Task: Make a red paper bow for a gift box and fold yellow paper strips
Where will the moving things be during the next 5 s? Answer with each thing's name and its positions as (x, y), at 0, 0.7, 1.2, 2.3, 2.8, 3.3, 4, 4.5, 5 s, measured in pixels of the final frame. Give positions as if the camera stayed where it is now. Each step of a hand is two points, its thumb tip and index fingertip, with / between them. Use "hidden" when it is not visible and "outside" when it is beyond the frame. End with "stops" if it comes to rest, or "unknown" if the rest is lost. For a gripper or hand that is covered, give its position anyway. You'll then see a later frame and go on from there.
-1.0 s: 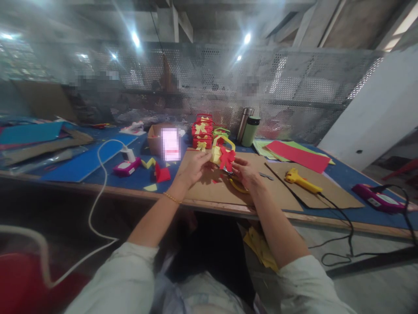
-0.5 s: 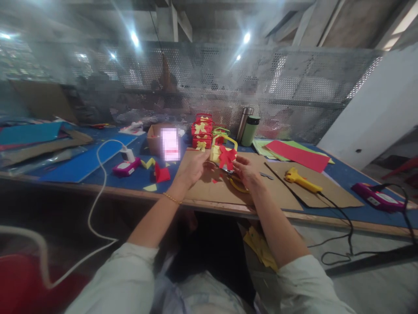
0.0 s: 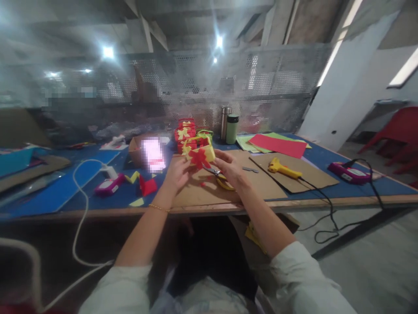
yellow gift box with red bow: (199, 154) (202, 160) (198, 156) (206, 141) stops
right hand: (213, 159)/(212, 152) (216, 154)/(212, 158) (216, 156)/(218, 155) (219, 177)/(215, 177) (219, 182)/(214, 182) (217, 182)/(214, 180) (236, 196)/(236, 201) (303, 170)/(300, 171) (289, 171)/(292, 172)

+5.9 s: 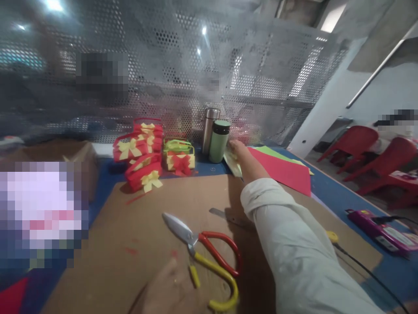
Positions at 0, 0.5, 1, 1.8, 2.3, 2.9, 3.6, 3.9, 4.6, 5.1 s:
yellow hot glue gun: (332, 236) hidden hidden (286, 198) (291, 201) (221, 291) outside outside outside outside

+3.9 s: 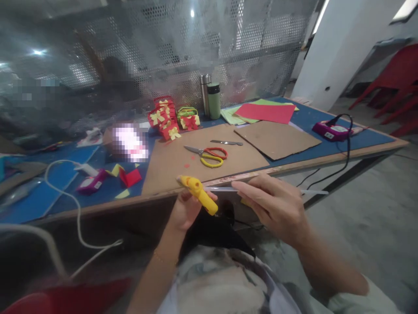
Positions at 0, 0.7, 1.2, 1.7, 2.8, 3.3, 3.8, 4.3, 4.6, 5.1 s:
yellow hot glue gun: (199, 191) (201, 189) (210, 191) (221, 199) (218, 198) (220, 200) (218, 200) (217, 199) (219, 200) (221, 201)
long translucent glue stick: (265, 190) (279, 190) (253, 198) (257, 209) (256, 204) (254, 203) (251, 202) (251, 202) (253, 203) (254, 203)
left hand: (196, 191)/(204, 194) (208, 197)/(209, 189) (215, 203)/(214, 196) (223, 212)/(224, 206) (222, 212)/(220, 209) (225, 213)/(223, 208) (224, 213)/(223, 208) (225, 214)/(223, 209) (225, 214)/(223, 210) (226, 215)/(223, 214)
right hand: (245, 192)/(226, 186) (250, 189)/(233, 186) (249, 195)/(237, 190) (242, 200)/(235, 202) (240, 204)/(237, 202) (245, 197)/(241, 204) (244, 198)/(237, 204) (242, 198)/(238, 205) (246, 199)/(242, 206) (249, 199)/(243, 203)

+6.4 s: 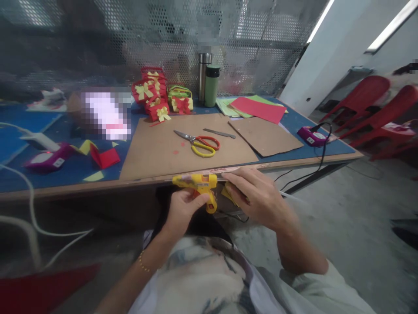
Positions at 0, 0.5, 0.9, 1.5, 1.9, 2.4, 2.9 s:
yellow hot glue gun: (201, 185) (197, 177) (211, 169) (281, 113) (273, 113) (281, 116) (268, 125)
long translucent glue stick: (248, 181) (260, 164) (287, 172) (329, 109) (303, 112) (282, 156) (279, 169)
left hand: (211, 196)/(209, 190) (207, 183)/(207, 182) (224, 179)/(221, 172) (198, 156)/(200, 149) (183, 151)/(185, 151) stops
right hand: (231, 186)/(219, 179) (237, 189)/(228, 183) (219, 188)/(217, 184) (267, 126)/(264, 138) (264, 122)/(265, 132) (271, 125)/(276, 124) (269, 132)/(269, 130)

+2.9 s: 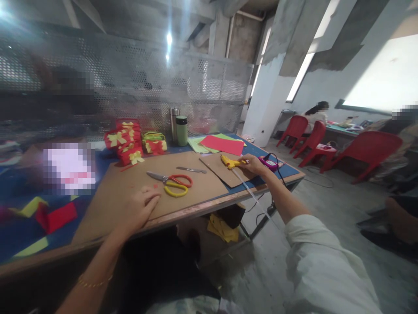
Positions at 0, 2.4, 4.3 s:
left hand: (159, 195)/(162, 197) (159, 207)/(165, 209) (159, 210)/(165, 211)
right hand: (237, 164)/(237, 163) (204, 147)/(207, 146) unknown

